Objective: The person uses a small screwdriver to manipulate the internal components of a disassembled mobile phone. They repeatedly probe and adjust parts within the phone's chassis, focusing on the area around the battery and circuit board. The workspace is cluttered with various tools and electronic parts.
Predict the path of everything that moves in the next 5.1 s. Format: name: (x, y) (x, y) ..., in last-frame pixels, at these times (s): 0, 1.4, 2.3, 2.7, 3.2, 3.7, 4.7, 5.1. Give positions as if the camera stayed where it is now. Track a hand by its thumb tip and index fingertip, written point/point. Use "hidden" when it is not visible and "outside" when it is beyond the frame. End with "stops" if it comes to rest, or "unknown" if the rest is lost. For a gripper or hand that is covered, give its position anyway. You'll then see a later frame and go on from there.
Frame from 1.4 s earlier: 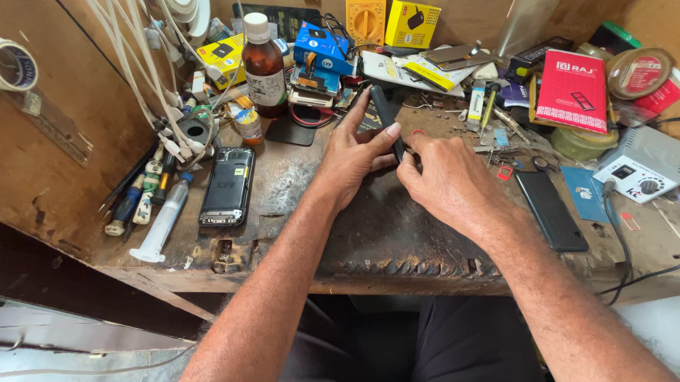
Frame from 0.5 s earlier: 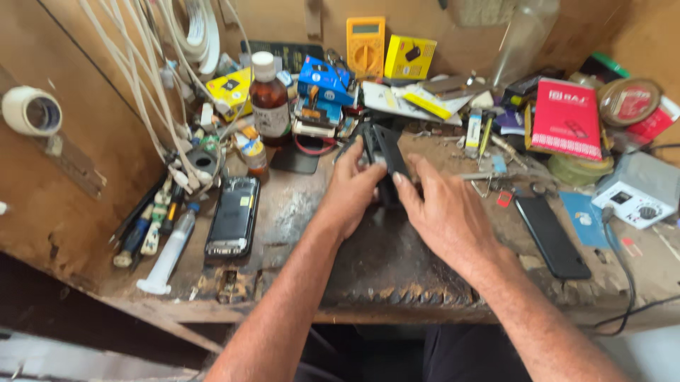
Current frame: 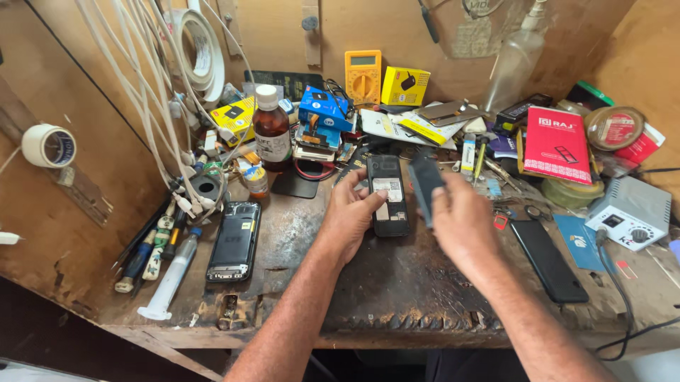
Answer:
small black phone body with exposed battery bay: (388, 195) (389, 202) (388, 199) (385, 181) (396, 178) (397, 180) (391, 177) (379, 182)
small black phone back cover: (426, 188) (434, 175) stops
small yellow screwdriver with black cap: (480, 159) (479, 148) (478, 141) (443, 144) (438, 143) (415, 149) (451, 148) (450, 154)
left hand: (386, 192)/(378, 170) (385, 178)/(381, 166) (380, 188)/(382, 169) (376, 163)/(382, 157) (385, 198)/(394, 160) (391, 193)/(399, 160) (382, 192)/(382, 161) (376, 154)/(380, 155)
right hand: (436, 188)/(435, 178) (472, 160)/(492, 162) (467, 147)/(464, 148) (424, 156)/(449, 125) (422, 153)/(459, 112) (405, 159)/(430, 119) (444, 146)/(484, 112) (445, 153)/(478, 120)

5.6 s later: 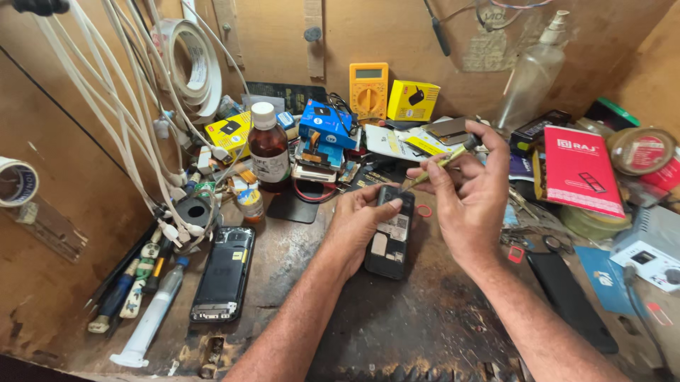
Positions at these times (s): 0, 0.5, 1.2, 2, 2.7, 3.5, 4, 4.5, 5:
small yellow screwdriver with black cap: (440, 164) (418, 157) (402, 166) (401, 169) (398, 167) (401, 159) (401, 160) (408, 161) (455, 162)
right hand: (431, 164)/(467, 124) (407, 156)/(437, 117) (384, 173)/(416, 129) (391, 174)/(417, 133) (396, 149)/(407, 118) (408, 143)/(414, 105) (394, 151)/(413, 110) (403, 164)/(430, 113) (450, 166)/(490, 128)

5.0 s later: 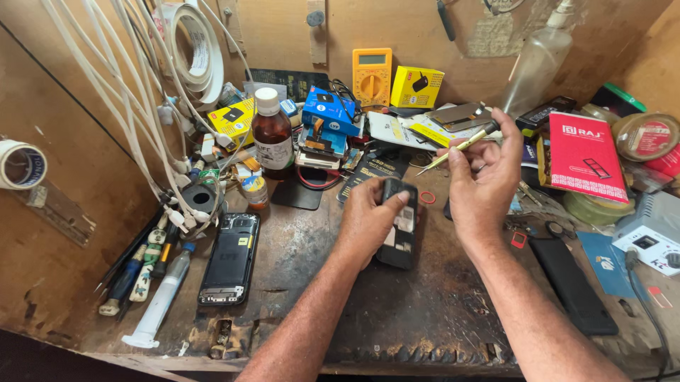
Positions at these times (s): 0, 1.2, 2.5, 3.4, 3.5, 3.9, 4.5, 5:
small black phone body with exposed battery bay: (397, 224) (387, 215) (388, 223) (389, 226) stops
small yellow screwdriver with black cap: (459, 147) (464, 159) (424, 147) (419, 148) (418, 149) (414, 152) stops
left hand: (405, 195)/(405, 188) (396, 185)/(395, 175) (387, 192)/(387, 175) (388, 196)/(389, 178) (388, 195)/(389, 177) (391, 198)/(390, 182) stops
right hand: (453, 151)/(494, 112) (458, 160)/(499, 125) (416, 148)/(450, 103) (408, 155)/(441, 101) (406, 155)/(442, 102) (401, 157)/(426, 108) (408, 157)/(437, 107) (400, 167)/(429, 112)

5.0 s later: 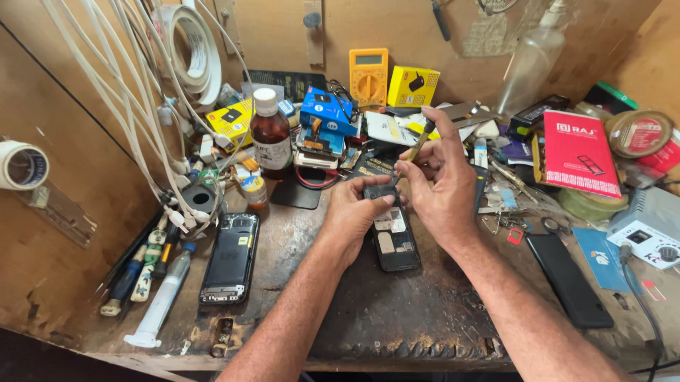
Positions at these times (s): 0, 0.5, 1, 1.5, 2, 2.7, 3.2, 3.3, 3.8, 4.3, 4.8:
right hand: (400, 165)/(428, 109) (396, 166)/(429, 111) (413, 159)/(450, 109) (406, 163)/(442, 112) (394, 165)/(419, 113) (398, 158)/(425, 107) (405, 154)/(431, 102) (392, 161)/(419, 107) (404, 143)/(419, 105) (404, 153)/(415, 107) (399, 150)/(415, 109)

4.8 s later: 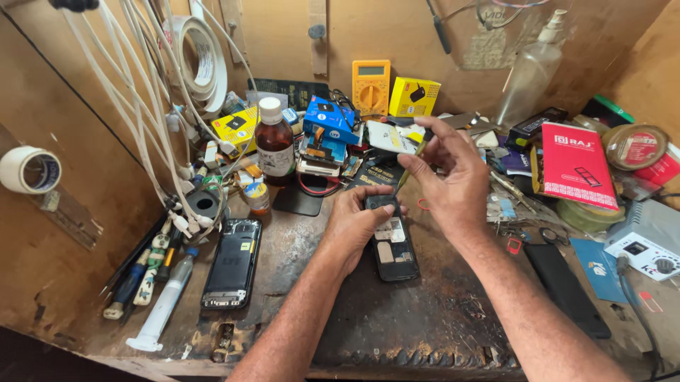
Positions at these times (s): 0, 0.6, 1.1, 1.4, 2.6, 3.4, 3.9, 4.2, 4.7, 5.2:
small black phone body with exposed battery bay: (391, 238) (393, 238) (391, 238) (392, 238) (394, 232) (426, 184) (422, 181) (386, 191) (399, 214) (402, 214)
small yellow screwdriver with black cap: (412, 162) (414, 160) (414, 161) (415, 162) (454, 167) (473, 170) (473, 170) (472, 171) (461, 167) (428, 136)
left hand: (390, 208)/(391, 191) (392, 208)/(391, 191) (392, 209)/(391, 191) (392, 209)/(391, 192) (396, 202)/(385, 189) (419, 192)/(415, 187) (427, 198)/(416, 182) (403, 163)/(394, 164) (384, 185)/(386, 174) (386, 187)/(390, 169)
right hand: (402, 159)/(417, 120) (420, 152)/(424, 118) (398, 162)/(418, 118) (407, 160)/(426, 120) (456, 160)/(484, 128) (479, 161)/(508, 137) (476, 163)/(507, 139) (480, 162)/(508, 138) (457, 166)/(495, 137) (421, 139)/(458, 95)

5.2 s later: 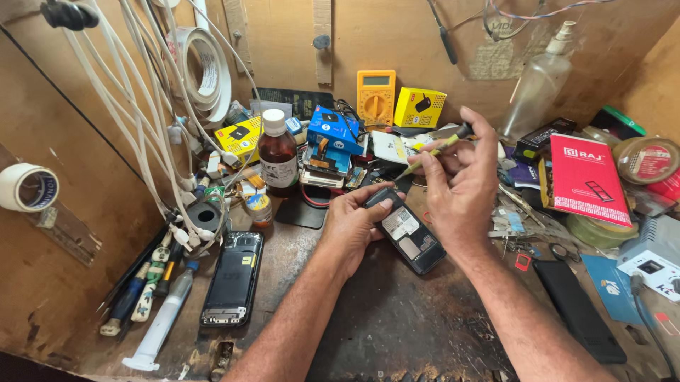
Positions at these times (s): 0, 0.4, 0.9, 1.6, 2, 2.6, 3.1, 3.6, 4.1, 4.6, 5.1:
small black phone body with exposed battery bay: (405, 229) (404, 230) (405, 232) (408, 238) (408, 238) (407, 239) (408, 237) (386, 203) (422, 192) (417, 188) (388, 217)
small yellow screwdriver with black cap: (432, 153) (424, 159) (404, 161) (409, 168) (411, 165) (416, 164) (463, 170) (487, 172) (488, 171) (485, 173) (468, 177)
left hand: (389, 201)/(393, 184) (390, 202)/(394, 185) (392, 205)/(393, 187) (394, 209)/(397, 196) (395, 209)/(399, 197) (395, 210)/(397, 198) (389, 208)/(386, 198) (404, 168)/(396, 157) (408, 200)/(413, 199) (415, 199)/(419, 182) (400, 182)/(405, 175)
right hand: (425, 155)/(463, 112) (417, 160)/(447, 118) (394, 166)/(412, 120) (399, 165)/(415, 124) (399, 163)/(418, 119) (411, 167)/(438, 117) (457, 173)/(501, 133) (481, 169)/(527, 140) (482, 169)/(525, 141) (480, 170)/(522, 142) (477, 168)/(500, 152)

